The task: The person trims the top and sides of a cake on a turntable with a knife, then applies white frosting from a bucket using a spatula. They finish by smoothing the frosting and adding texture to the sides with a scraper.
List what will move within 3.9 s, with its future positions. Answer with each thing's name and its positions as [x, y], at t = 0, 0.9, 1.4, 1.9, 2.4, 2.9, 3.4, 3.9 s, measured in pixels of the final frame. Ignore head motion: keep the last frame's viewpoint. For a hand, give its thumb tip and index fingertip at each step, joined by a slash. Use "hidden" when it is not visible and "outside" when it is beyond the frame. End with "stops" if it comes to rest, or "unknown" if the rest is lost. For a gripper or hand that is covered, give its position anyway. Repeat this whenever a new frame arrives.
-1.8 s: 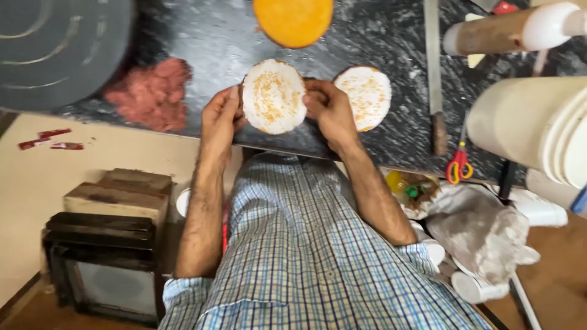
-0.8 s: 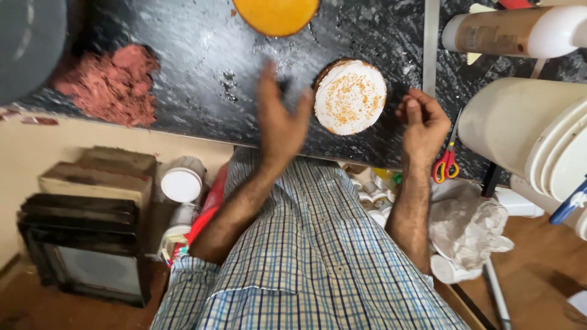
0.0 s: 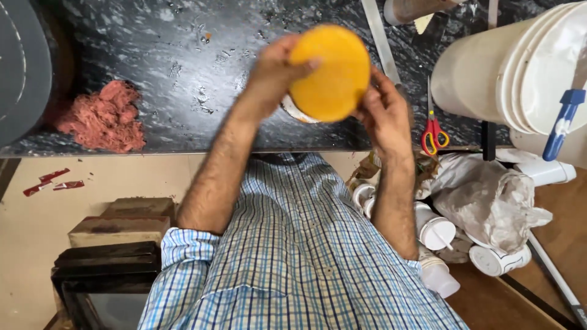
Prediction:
yellow sponge cake: [328, 72] [330, 104] [285, 92] [289, 78] [292, 72] [304, 76] [329, 85] [328, 94]
long knife with wooden handle: [383, 51] [383, 51] [383, 51] [383, 51] [383, 51] [379, 69] [378, 107] [358, 151]
left hand: [315, 62]/[315, 43] [328, 110]/[318, 92] [269, 94]/[265, 92] [268, 84]/[251, 76] [319, 108]/[318, 63] [338, 126]/[314, 58] [323, 86]/[290, 52] [322, 98]/[290, 66]
right hand: [364, 92]/[365, 72] [347, 124]/[361, 90] [318, 86]/[323, 68] [318, 59]/[326, 57] [375, 80]/[372, 74] [387, 100]/[399, 75] [385, 148]/[388, 141] [368, 188]/[374, 171]

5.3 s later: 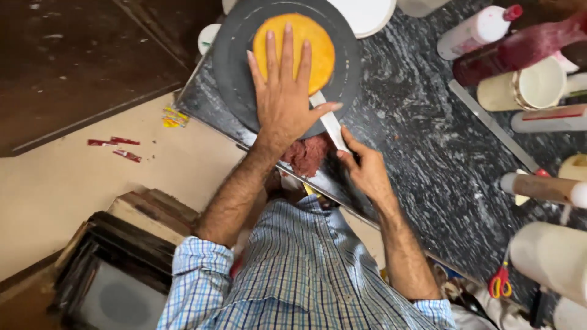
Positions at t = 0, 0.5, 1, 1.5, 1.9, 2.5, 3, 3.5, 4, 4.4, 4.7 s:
yellow sponge cake: [293, 55] [316, 54] [327, 68] [382, 121] [382, 121] [382, 121] [381, 115] [373, 120] [364, 117] stops
long knife with wooden handle: [332, 126] [410, 184] [454, 186] [441, 193] [462, 207] [431, 149] [394, 182] [385, 181] [391, 177] [390, 160] [389, 169]
dark grey round turntable: [288, 62] [288, 62] [324, 76] [377, 121] stops
reddish fibrous rag: [307, 154] [307, 154] [307, 154] [307, 154] [365, 195] [254, 143] [264, 108] stops
left hand: [331, 106]/[302, 43] [299, 85]/[242, 57] [291, 114]/[249, 87] [322, 168]/[313, 160] [378, 201]/[376, 185] [264, 148]/[252, 134] [386, 178]/[420, 119] [390, 159]/[413, 109] [391, 157]/[403, 107] [391, 150]/[395, 109] [389, 150]/[394, 110]
right hand: [340, 154]/[345, 131] [423, 223]/[431, 198] [442, 225]/[455, 202] [439, 226]/[446, 206] [439, 227]/[448, 211] [399, 172]/[411, 174] [405, 211]/[410, 189] [394, 206]/[404, 184] [400, 218]/[410, 196] [402, 186]/[410, 166] [399, 196]/[408, 176]

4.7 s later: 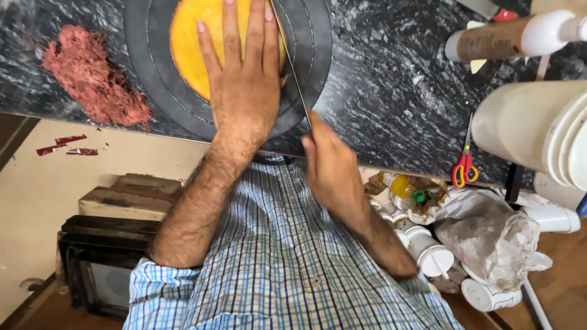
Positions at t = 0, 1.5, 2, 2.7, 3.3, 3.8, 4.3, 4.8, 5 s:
yellow sponge cake: [227, 46] [237, 38] [230, 42] [229, 39] [230, 45] [234, 47] [225, 43] [228, 39] [229, 39]
long knife with wooden handle: [302, 99] [302, 81] [310, 107] [330, 89] [292, 60] [310, 109] [299, 106] [306, 110] [293, 59]
dark grey round turntable: [227, 50] [245, 46] [238, 48] [237, 49] [237, 56] [240, 56] [234, 53] [231, 52] [236, 53]
left hand: [285, 78]/[263, 18] [276, 63]/[278, 10] [291, 56]/outside [290, 81]/[269, 9] [279, 71]/[269, 17] [298, 75]/[272, 12] [282, 78]/[267, 19] [288, 72]/[266, 14] [287, 73]/[271, 16]
right hand: [307, 140]/[313, 109] [311, 121]/[313, 107] [326, 157]/[327, 137] [335, 142]/[339, 119] [299, 126]/[306, 95] [325, 164]/[327, 139] [316, 159]/[318, 131] [319, 168]/[322, 143] [304, 113]/[305, 86]

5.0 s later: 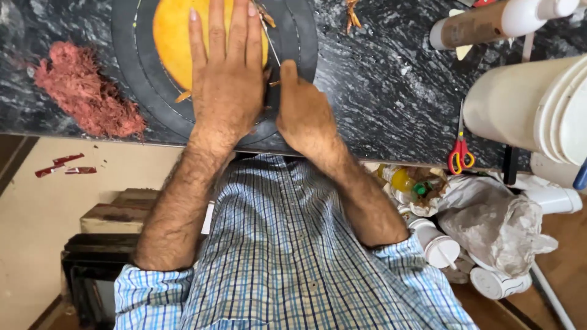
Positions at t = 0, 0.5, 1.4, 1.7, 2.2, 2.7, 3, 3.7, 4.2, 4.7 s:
yellow sponge cake: [210, 39] [216, 42] [216, 38] [224, 37] [227, 31] [224, 40] [228, 45] [225, 46] [228, 51] [235, 50]
long knife with wooden handle: [275, 55] [294, 100] [296, 100] [287, 65] [294, 75] [300, 106] [288, 61] [297, 97] [320, 94] [291, 75]
dark grey round turntable: [215, 50] [218, 53] [217, 49] [225, 48] [228, 42] [224, 49] [226, 56] [223, 54] [227, 58] [236, 54]
left hand: [269, 68]/[248, 12] [281, 66]/outside [277, 70]/[251, 1] [283, 71]/[257, 7] [282, 72]/[264, 5] [287, 66]/[262, 4] [272, 67]/[265, 16] [272, 65]/[260, 18] [289, 86]/[260, 20] [276, 70]/[269, 16]
right hand: [291, 107]/[290, 81] [314, 153]/[314, 137] [317, 161]/[315, 133] [302, 126]/[303, 97] [306, 130]/[309, 95] [316, 158]/[317, 137] [293, 109]/[302, 72] [311, 151]/[313, 125] [324, 147]/[328, 126] [301, 131]/[307, 102]

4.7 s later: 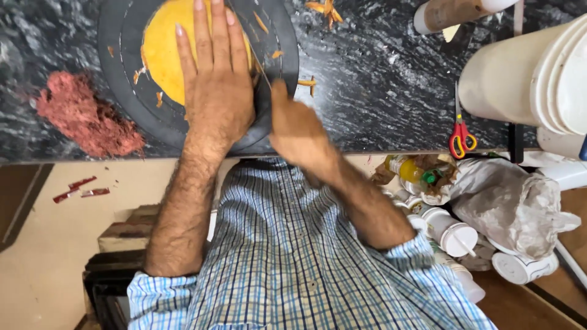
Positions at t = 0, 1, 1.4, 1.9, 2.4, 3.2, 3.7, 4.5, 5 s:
yellow sponge cake: [197, 53] [192, 44] [197, 43] [184, 41] [193, 47] [197, 43] [191, 47] [194, 50] [192, 44]
long knife with wooden handle: [262, 72] [327, 120] [347, 101] [269, 93] [257, 63] [277, 97] [270, 91] [260, 69] [277, 96]
dark grey round turntable: [198, 57] [195, 55] [199, 51] [182, 48] [194, 49] [198, 44] [191, 50] [193, 50] [189, 47]
left hand: [243, 68]/[224, 15] [240, 54]/outside [261, 62]/outside [256, 60]/[214, 7] [252, 63]/[220, 7] [256, 59]/[220, 10] [252, 70]/[220, 9] [255, 71]/[223, 15] [259, 64]/[222, 10]
right hand: [281, 126]/[283, 97] [345, 159]/[338, 162] [348, 141]/[347, 147] [286, 137]/[286, 115] [276, 104]/[277, 92] [301, 149]/[299, 132] [292, 155]/[295, 116] [278, 115]/[276, 91] [301, 150]/[298, 129]

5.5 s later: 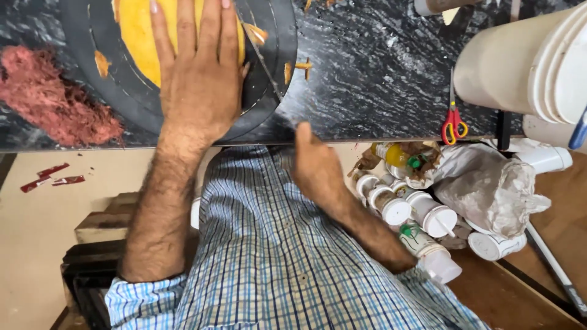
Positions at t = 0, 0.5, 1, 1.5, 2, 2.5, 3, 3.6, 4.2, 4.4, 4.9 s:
yellow sponge cake: [181, 33] [189, 34] [189, 41] [197, 39] [189, 38] [170, 39] outside [186, 38] [194, 38] [197, 36] [211, 42]
long knife with wooden handle: [278, 93] [276, 98] [266, 81] [306, 99] [310, 80] [301, 100] [312, 79] [279, 83] [267, 66] [273, 73] [346, 66]
dark grey round turntable: [179, 39] [186, 42] [186, 44] [197, 46] [195, 54] [182, 50] [169, 17] [186, 46] [195, 46] [200, 43] [217, 55]
left hand: [248, 64]/[221, 5] [252, 61]/[225, 7] [233, 64]/[224, 6] [256, 69]/[241, 13] [258, 85]/[221, 6] [238, 31]/outside [233, 42]/outside [249, 57]/[223, 1] [244, 56]/[230, 1] [246, 59]/[235, 4] [272, 70]/[239, 0]
right hand: [302, 150]/[303, 132] [295, 156]/[296, 139] [285, 130]/[284, 96] [311, 154]/[315, 135] [318, 121]/[314, 106] [312, 132]/[308, 124] [320, 131]/[319, 127] [292, 130]/[292, 108] [277, 110]/[276, 90] [284, 120]/[283, 101] [341, 110]/[348, 100]

